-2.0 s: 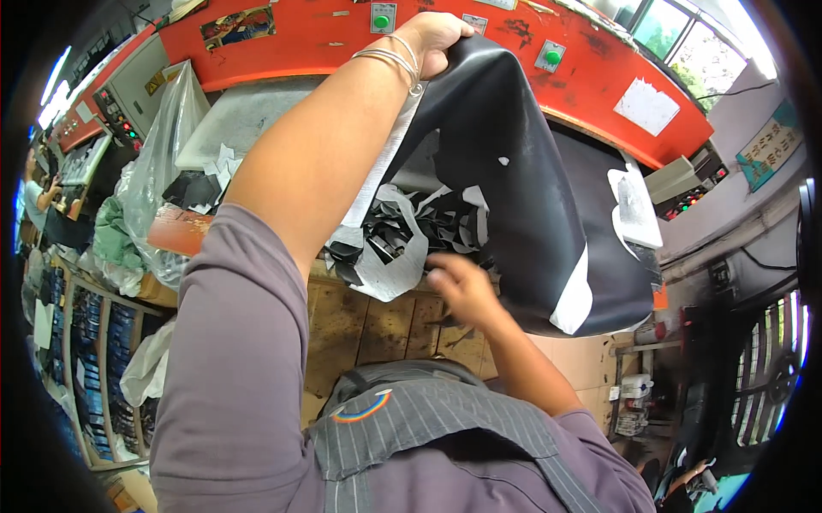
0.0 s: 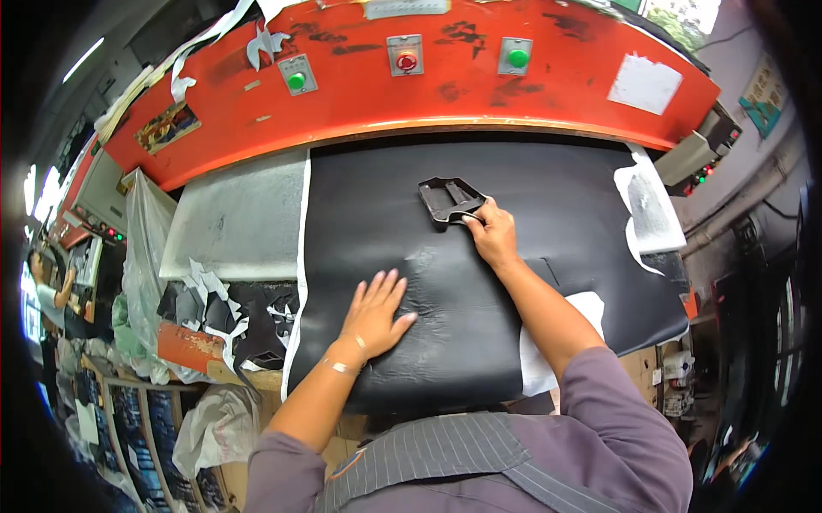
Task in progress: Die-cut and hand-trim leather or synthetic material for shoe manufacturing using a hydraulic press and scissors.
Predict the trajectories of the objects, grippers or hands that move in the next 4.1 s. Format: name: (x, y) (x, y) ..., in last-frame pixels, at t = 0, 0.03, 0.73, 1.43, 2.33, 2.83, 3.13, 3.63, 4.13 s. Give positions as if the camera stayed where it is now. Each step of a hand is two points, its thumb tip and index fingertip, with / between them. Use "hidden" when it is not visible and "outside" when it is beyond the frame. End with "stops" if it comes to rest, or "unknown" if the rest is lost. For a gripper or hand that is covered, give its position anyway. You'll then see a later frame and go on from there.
large black leather sheet: (469, 269) (464, 269) (437, 270) (437, 270) (412, 272) (357, 225) (357, 225) (399, 251) (403, 277)
metal cutting die: (451, 201) (449, 201) (423, 196) (334, 224) (325, 219) hidden hidden hidden (321, 225)
gray-white cutting board: (238, 218) (238, 218) (238, 218) (238, 218) (221, 232) (175, 202) (175, 202) (215, 232) (233, 241)
left hand: (406, 315)/(397, 281) (417, 309)/(408, 274) (309, 243)/(309, 223) (306, 247)/(293, 214) (299, 238)/(291, 207) (299, 130)/(296, 144) (341, 275)/(335, 275) (355, 325)/(355, 323) (326, 283)/(328, 269)
right hand: (465, 221)/(475, 221) (464, 222)/(474, 220) (425, 212)/(439, 172) (350, 271)/(356, 206) (336, 262)/(340, 211) (587, 66)/(615, 69) (407, 261)/(420, 227) (380, 350)/(377, 325) (303, 247)/(330, 215)

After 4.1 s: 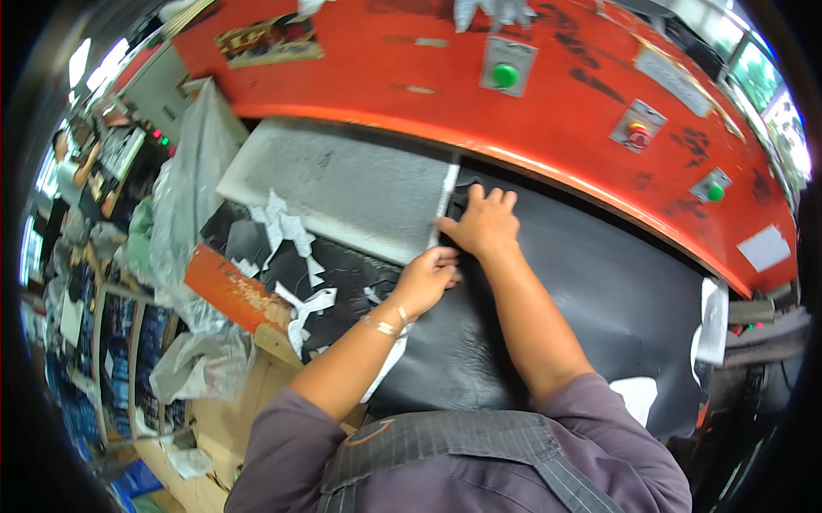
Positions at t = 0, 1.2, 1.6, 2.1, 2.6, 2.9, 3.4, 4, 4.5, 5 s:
large black leather sheet: (552, 295) (551, 293) (551, 293) (554, 298) (568, 290) (568, 290) (568, 290) (579, 284) (572, 278) (559, 285)
metal cutting die: (467, 201) (487, 180) (483, 163) (488, 160) hidden hidden hidden hidden (495, 142) (480, 195)
gray-white cutting board: (340, 183) (340, 183) (340, 183) (352, 158) (409, 116) (409, 116) (409, 116) (367, 143) (351, 163) (351, 163)
left hand: (453, 268)/(456, 252) (441, 193)/(442, 161) (448, 186)/(441, 151) (451, 183)/(444, 149) (549, 71)/(535, 78) (523, 226)/(509, 226) (544, 133)/(520, 136) (479, 338)/(505, 309) (483, 298)/(481, 275) (447, 237)/(430, 208)
right hand: (442, 217)/(481, 195) (494, 225)/(520, 188) (486, 204)/(503, 181) (487, 202)/(508, 175) (743, 176)/(752, 189) (675, 200)/(692, 190) (697, 201)/(692, 211) (520, 335)/(524, 325) (473, 159)/(506, 156) (474, 207)/(469, 204)

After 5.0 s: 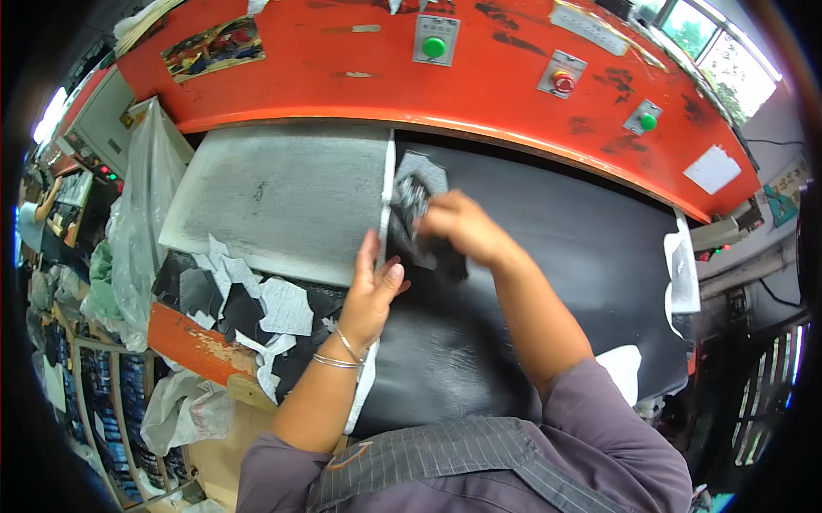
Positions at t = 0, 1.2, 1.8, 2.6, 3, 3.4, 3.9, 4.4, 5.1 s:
large black leather sheet: (527, 282) (527, 282) (527, 282) (550, 250) (540, 243) (526, 289) (526, 289) (526, 289) (527, 272)
metal cutting die: (421, 221) (472, 219) (515, 154) (515, 154) (515, 154) (492, 209) (513, 243) (490, 181) (493, 164)
gray-white cutting board: (283, 199) (283, 199) (283, 199) (297, 164) (304, 161) (292, 196) (292, 196) (292, 196) (317, 177)
black cut leather piece: hidden hidden hidden hidden hidden hidden (422, 308) (336, 300) (336, 300)
left hand: (396, 265)/(373, 234) (442, 257)/(438, 215) (433, 194)/(429, 168) (473, 330)/(478, 293) (470, 347)/(471, 317) (467, 280)/(467, 256) (441, 281)/(438, 282) (444, 220)/(438, 186) (448, 207)/(439, 169)
right hand: (418, 227)/(414, 223) (479, 280)/(496, 237) (583, 189)/(600, 162) (488, 326)/(492, 291) (490, 346)/(493, 317) (458, 210)/(488, 187) (517, 285)/(507, 264) (499, 237)/(507, 195) (486, 217)/(498, 182)

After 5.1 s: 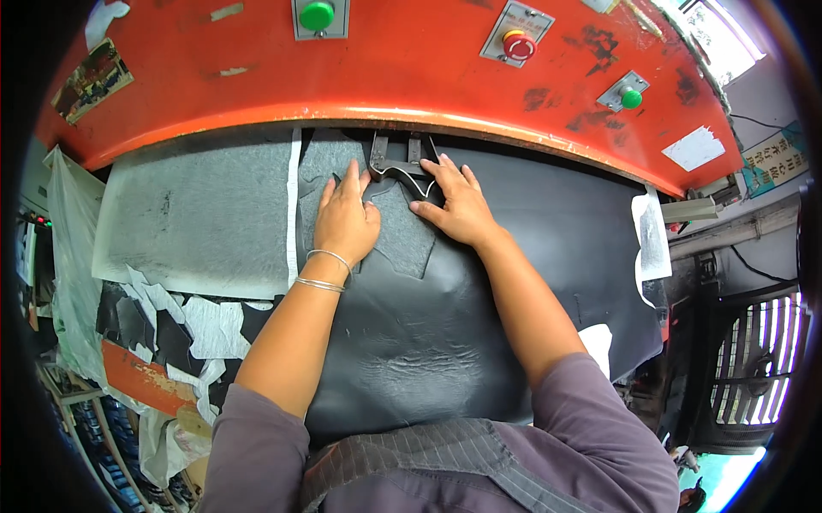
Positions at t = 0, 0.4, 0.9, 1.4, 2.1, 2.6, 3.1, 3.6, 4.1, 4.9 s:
large black leather sheet: (462, 282) (496, 306) (504, 275) (482, 287) (478, 297) (478, 297) (478, 297) (478, 297) (478, 297) (496, 274)
metal cutting die: (405, 160) (422, 171) hidden hidden (414, 189) (505, 266) (482, 232) (481, 238) (481, 243) hidden
gray-white cutting board: (199, 212) (144, 224) (162, 225) (179, 226) (200, 215) (200, 215) (200, 215) (200, 215) (200, 215) (188, 232)
left hand: (367, 204)/(352, 159) (298, 52)/(295, 57) (405, 399)/(394, 370) (395, 413)/(387, 398) (364, 275)/(346, 215) (294, 311)/(273, 274) (439, 270)/(430, 231) (441, 274)/(435, 243) (433, 267)/(422, 230) (470, 384)/(480, 350)
right hand: (414, 210)/(426, 165) (691, 140)/(682, 127) (419, 407)/(417, 351) (406, 409)/(407, 396) (401, 202)/(415, 173) (510, 285)/(498, 277) (488, 288)/(495, 230) (484, 288)/(494, 246) (512, 273)/(531, 213) (484, 373)/(485, 336)

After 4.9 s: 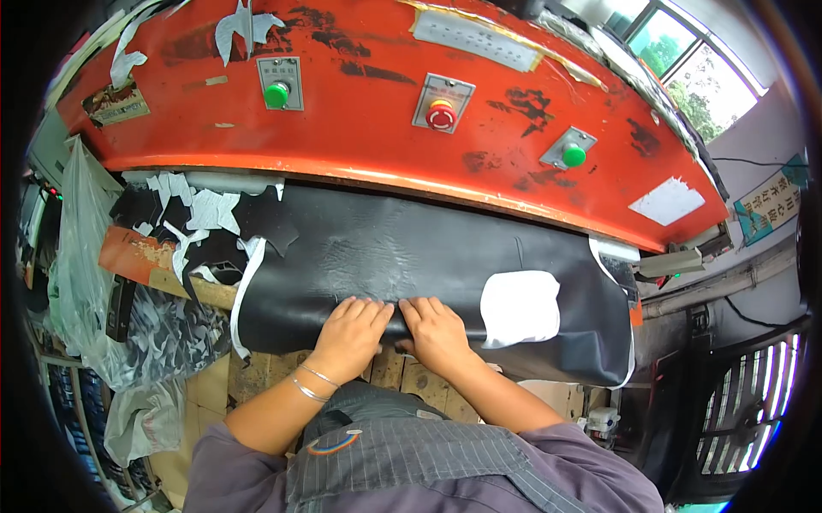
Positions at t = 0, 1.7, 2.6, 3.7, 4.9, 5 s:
large black leather sheet: (430, 263) (427, 280) (427, 280) (437, 269) (445, 279) (445, 279)
metal cutting die: hidden (419, 181) (416, 179) hidden (468, 301) (484, 273)
gray-white cutting board: (199, 181) (212, 179) (212, 179) (196, 171) (232, 180) (232, 180)
cut leather piece with white backing: hidden hidden hidden hidden (438, 325) (422, 308)
left hand: (385, 347)/(393, 311) (360, 222)/(354, 181) (381, 193)/(365, 158) (388, 375)/(397, 346) (400, 324)/(406, 324) (371, 322)/(371, 314)
right hand: (403, 344)/(403, 305) (445, 208)/(433, 210) (433, 188)/(462, 158) (406, 382)/(408, 352) (477, 331)/(462, 295) (493, 305)/(479, 278)

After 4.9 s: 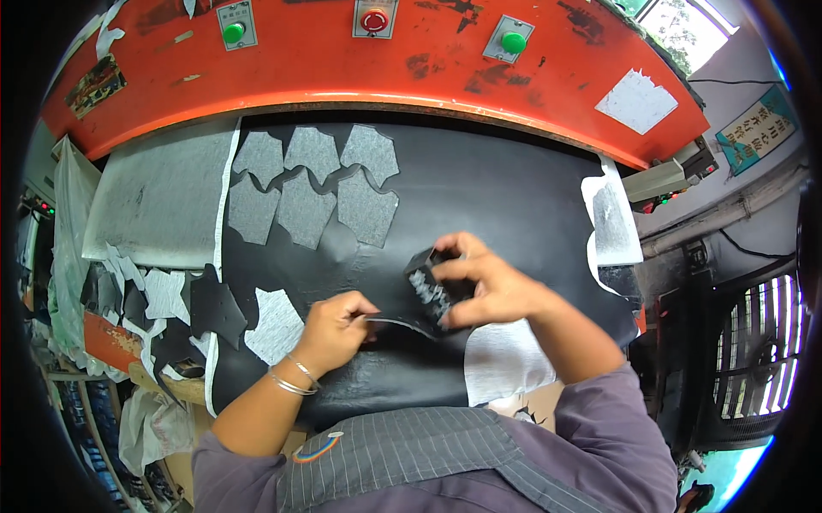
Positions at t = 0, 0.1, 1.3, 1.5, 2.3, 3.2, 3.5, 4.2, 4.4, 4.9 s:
large black leather sheet: (405, 263) (405, 263) (410, 275) (413, 294) (432, 283) (416, 227) (416, 227) (416, 227) (418, 220) (413, 243)
metal cutting die: (434, 287) (451, 252) (431, 210) (426, 220) hidden (477, 173) (478, 267) (424, 142) (426, 132) (429, 146)
gray-white cutting board: (161, 195) (161, 195) (161, 210) (140, 236) (141, 223) (159, 193) (159, 193) (159, 193) (170, 176) (161, 173)
cut leather piece with white backing: (396, 324) (372, 306) (305, 273) stops
left hand: (365, 320)/(371, 318) (332, 321)/(330, 312) (387, 235)/(385, 203) (256, 161)/(260, 158) (401, 375)/(409, 349) (466, 246)/(446, 202) (446, 280)/(434, 246) (388, 176)/(373, 136) (392, 169)/(375, 133) (297, 106)/(297, 101)
right hand: (449, 322)/(427, 280) (468, 287)/(448, 256) (438, 266)/(448, 201) (547, 165)/(576, 133) (421, 375)/(423, 346) (468, 176)/(469, 159) (476, 287)/(458, 262) (424, 200)/(444, 150) (429, 177)/(443, 144) (489, 120)/(510, 101)

